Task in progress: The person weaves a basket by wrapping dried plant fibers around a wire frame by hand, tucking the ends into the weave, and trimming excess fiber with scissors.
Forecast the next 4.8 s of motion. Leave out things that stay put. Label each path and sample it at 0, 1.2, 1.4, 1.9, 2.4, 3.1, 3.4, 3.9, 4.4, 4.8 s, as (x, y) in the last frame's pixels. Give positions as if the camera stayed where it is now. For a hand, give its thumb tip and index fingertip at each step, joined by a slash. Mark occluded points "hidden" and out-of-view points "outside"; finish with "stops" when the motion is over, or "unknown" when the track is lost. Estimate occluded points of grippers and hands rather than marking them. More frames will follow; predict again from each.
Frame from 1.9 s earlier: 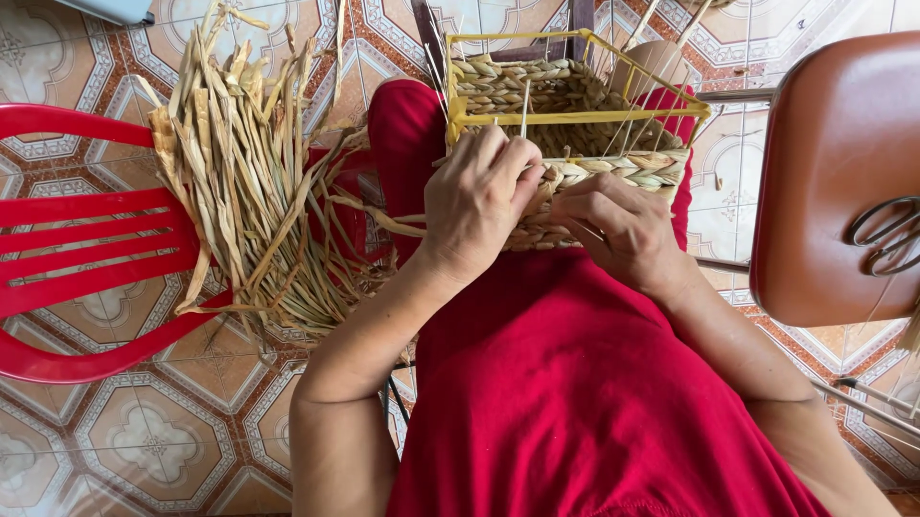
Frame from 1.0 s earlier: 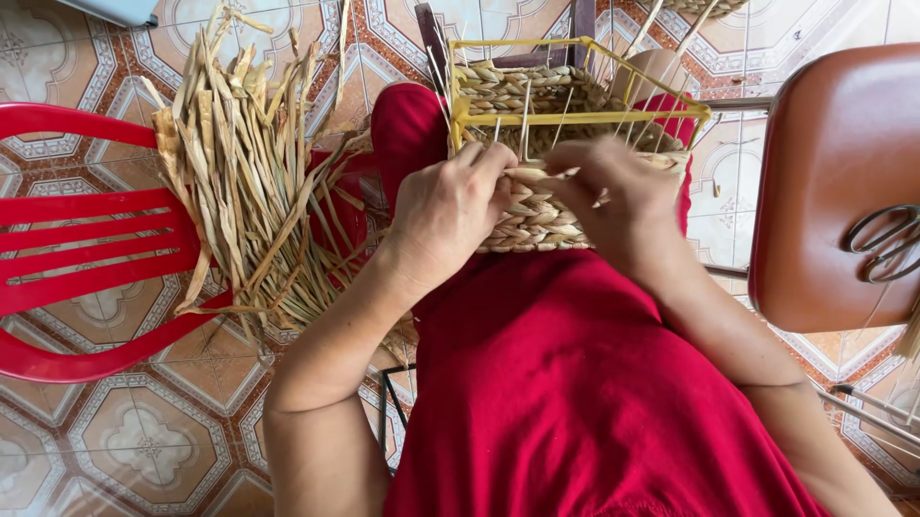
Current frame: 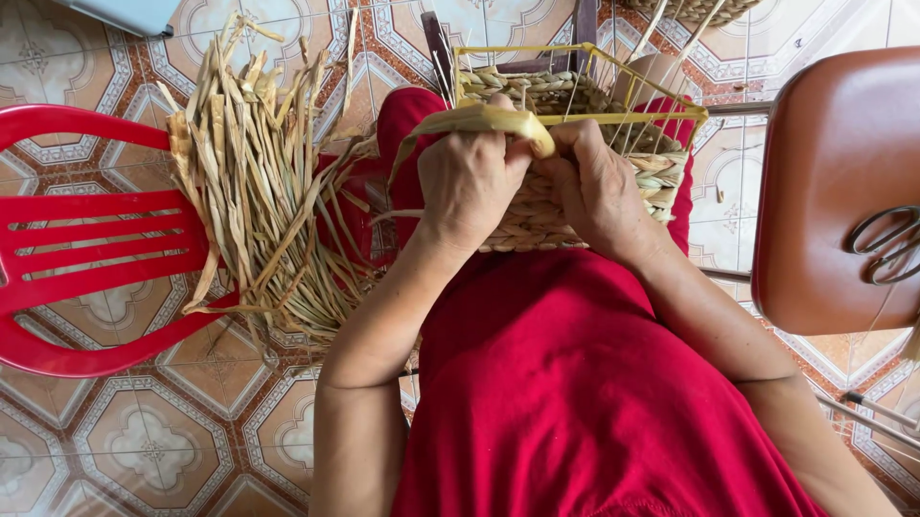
wide dried fiber weaving strand: (467, 119) (426, 193) (491, 175) hidden hidden hidden (474, 200) (435, 179) (424, 125) (408, 141)
thin dried fiber weaving strand: (395, 214) (344, 235) (337, 238) (325, 178) (380, 208) (346, 218) (379, 212) (429, 203) (440, 243) (448, 274)
left hand: (533, 130)/(506, 117) (521, 231)/(474, 197) (486, 199)/(470, 186) (487, 174)/(482, 158) (489, 187)/(480, 159) (479, 167)/(469, 154) (468, 174)/(459, 155) (439, 188)/(434, 172) (467, 191)/(459, 180) (447, 167)/(456, 151)
right hand: (549, 162)/(554, 144) (539, 157)/(551, 141) (544, 168)/(544, 163) (514, 168)/(520, 148) (502, 161)/(496, 148) (497, 167)/(503, 145) (501, 154)/(515, 145) (475, 195)/(470, 153) (487, 164)/(496, 144) (506, 197)/(471, 152)

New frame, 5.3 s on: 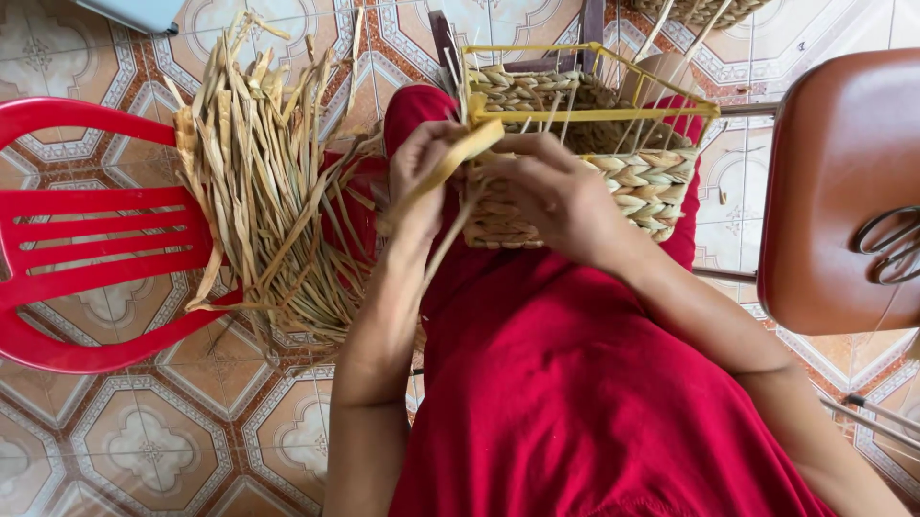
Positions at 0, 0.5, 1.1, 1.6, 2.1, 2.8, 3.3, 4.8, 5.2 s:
woven basket on yellow wire frame: (584, 146) (577, 155) (577, 155) (577, 155) (577, 155) (584, 158) (580, 152) (587, 160) (591, 164)
black-handled metal scissors: (890, 246) (890, 246) (890, 246) outside outside (627, 170) (613, 169) (637, 187) (700, 199)
wide dried fiber weaving strand: (438, 169) (412, 147) (444, 174) (444, 174) (428, 141) (350, 170) stops
thin dried fiber weaving strand: (448, 241) (441, 259) stops
left hand: (455, 144)/(465, 135) (393, 128)/(408, 125) (282, 178)/(314, 161) (342, 214)/(353, 216) (426, 169)/(423, 155) (564, 99)/(547, 99) (542, 73)/(531, 84) (576, 77)/(556, 87) (583, 41)/(575, 37)
right hand: (525, 183)/(504, 159) (766, 164)/(762, 148) (903, 220)/outside (917, 239)/outside outside (647, 225)/(656, 163) (632, 217)/(639, 162) (663, 232)/(658, 173) (715, 250)/(730, 196)

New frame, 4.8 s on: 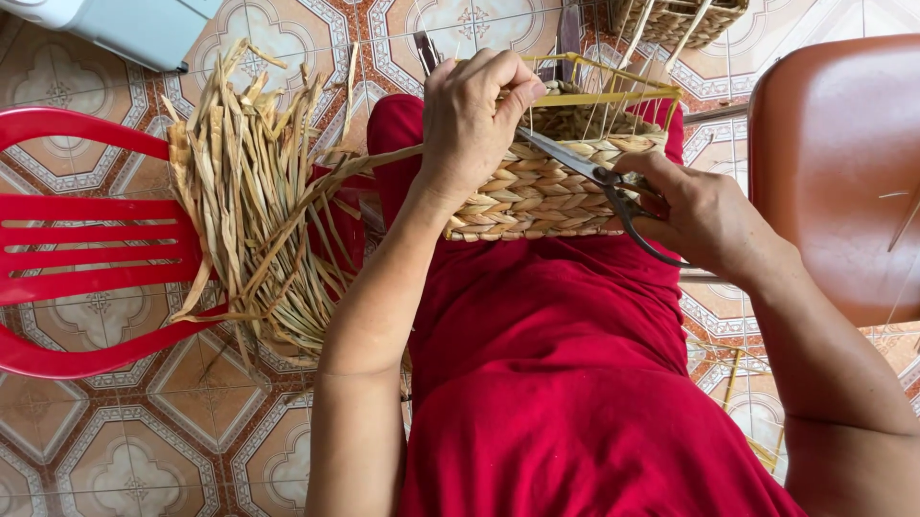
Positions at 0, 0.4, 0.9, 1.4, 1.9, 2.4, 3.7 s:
black-handled metal scissors: (605, 178) (667, 188) (655, 175) (691, 170) (660, 148) (869, 127) (913, 169)
left hand: (541, 79)/(524, 89) (544, 47)/(536, 44) (616, 81)/(597, 86) (559, 36)/outside (550, 38)/outside (473, 82)/(475, 70) (505, 150)/(488, 153)
right hand: (634, 221)/(624, 165) (685, 237)/(694, 185) (672, 221)/(677, 170) (684, 224)/(721, 160) (669, 194)/(685, 138) (836, 171)/(882, 147) (544, 214)/(539, 145)

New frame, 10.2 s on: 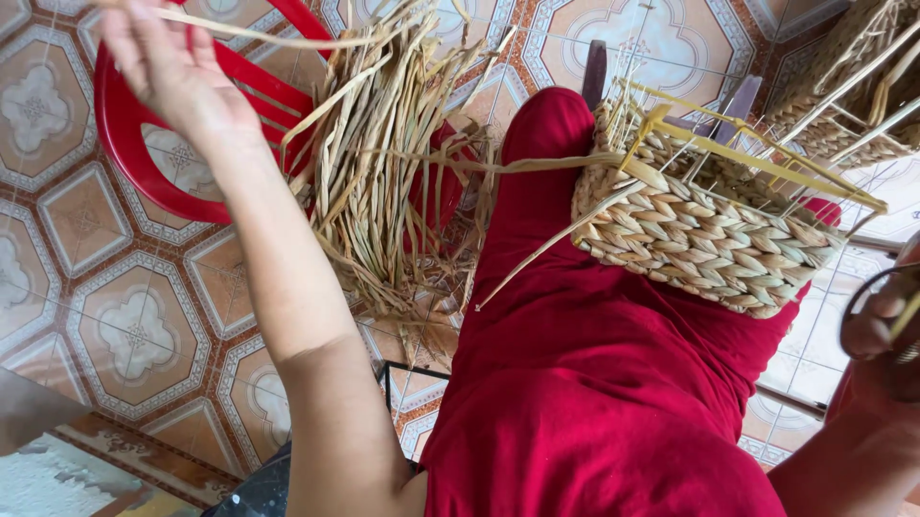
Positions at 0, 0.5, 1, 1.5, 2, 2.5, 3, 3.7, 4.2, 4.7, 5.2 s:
black-handled metal scissors: (884, 313) (669, 245) (805, 217) (732, 264) (805, 300) (745, 260) (821, 323) outside outside stops
long dried fiber strand: (244, 32) (481, 55) (584, 106) (638, 139) (684, 248) (693, 290) (696, 284) (832, 130) outside (882, 161) (865, 161)
left hand: (134, 18)/outside (439, 61)/(440, 18) (624, 146)/(654, 145) (640, 150)/(663, 153) (696, 205)/(703, 210) (724, 241)/(725, 243) (717, 237)/(721, 236) (676, 207)/(734, 174) (706, 248)/(707, 238) (722, 250)/(695, 258) (748, 284)/(716, 288)
right hand: outside/(909, 311) (645, 301)/(658, 225) (738, 254)/(758, 205) (688, 293)/(723, 254) (757, 328)/(812, 270) (694, 309)/(736, 249) (796, 297)/(858, 256) outside (724, 237)/(720, 228) (734, 227)/(713, 238) (818, 183)/(799, 191)

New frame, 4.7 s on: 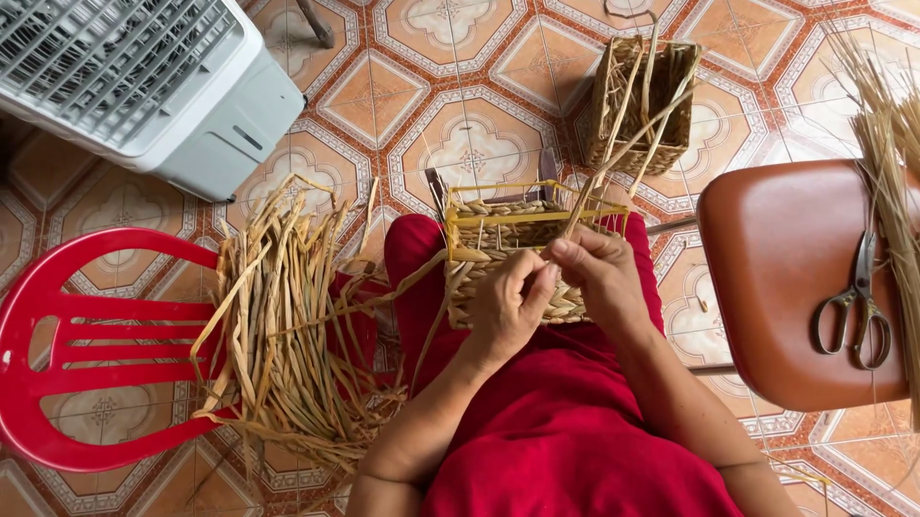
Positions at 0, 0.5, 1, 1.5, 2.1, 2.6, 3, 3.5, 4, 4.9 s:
long dried fiber strand: (611, 165) (604, 169) (630, 174) (660, 184) (673, 206) (624, 245) (588, 274) (578, 279) (562, 282) (520, 300)
left hand: (552, 265)/(542, 278) (581, 282)/(565, 294) (597, 301)/(580, 311) (610, 326)/(591, 334) (621, 350)/(602, 352) (482, 299)/(480, 289) (488, 271)/(483, 256) (487, 265)/(487, 250) (482, 266)/(474, 273) (512, 258)/(503, 260)
right hand: (558, 244)/(552, 258) (595, 191)/(589, 201) (646, 136)/(638, 142) (695, 104)/(687, 114) (740, 83)/(721, 96) unknown

